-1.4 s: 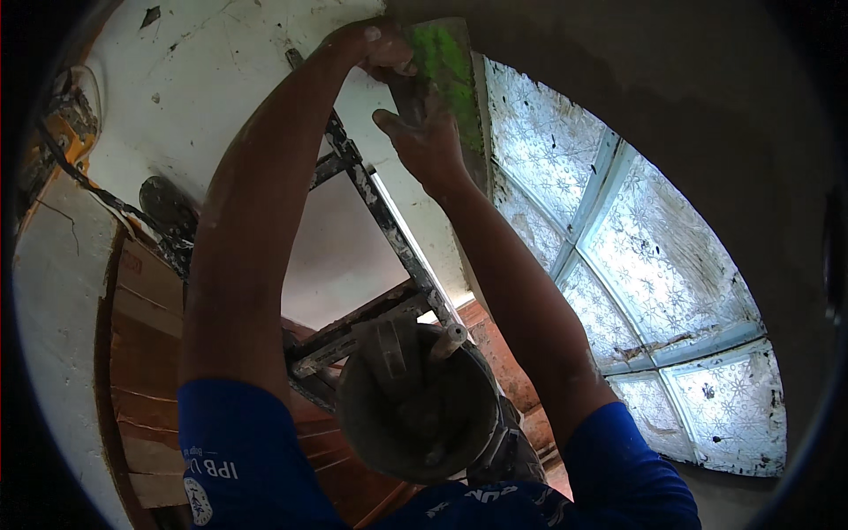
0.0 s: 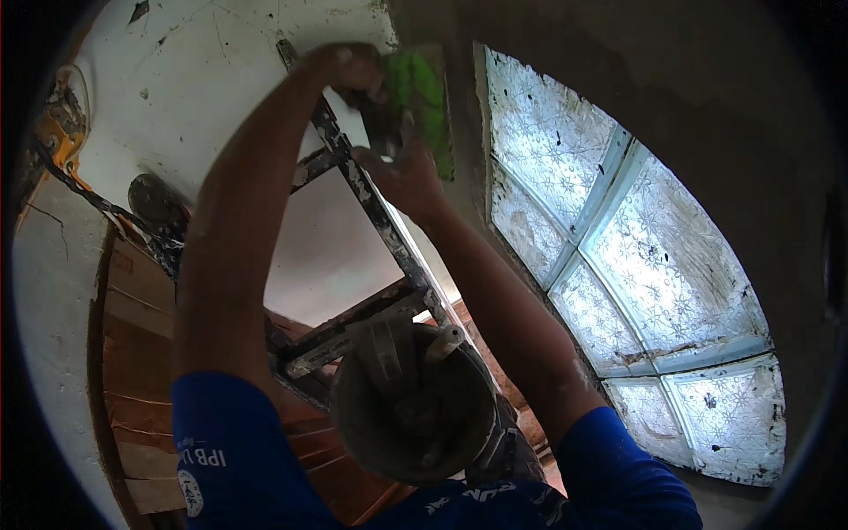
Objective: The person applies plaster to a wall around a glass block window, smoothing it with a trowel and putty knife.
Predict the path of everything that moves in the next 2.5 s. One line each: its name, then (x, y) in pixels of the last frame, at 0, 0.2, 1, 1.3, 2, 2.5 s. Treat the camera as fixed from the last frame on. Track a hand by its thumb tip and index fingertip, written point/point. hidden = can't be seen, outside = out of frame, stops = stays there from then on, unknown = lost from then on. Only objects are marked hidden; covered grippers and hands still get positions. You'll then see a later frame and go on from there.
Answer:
green plastering float trowel: (416, 109) (471, 74) (457, 80) (452, 120) (481, 207) (484, 204)
left hand: (368, 100)/(373, 95) (440, 67)/(439, 59) (424, 67)/(428, 63) (420, 108)/(412, 104) (455, 197)/(460, 170) (471, 183)/(469, 174)
right hand: (355, 151)/(400, 115) (403, 118)/(460, 86) (395, 116)/(442, 93) (407, 145)/(429, 115) (439, 221)/(452, 197) (440, 213)/(464, 187)

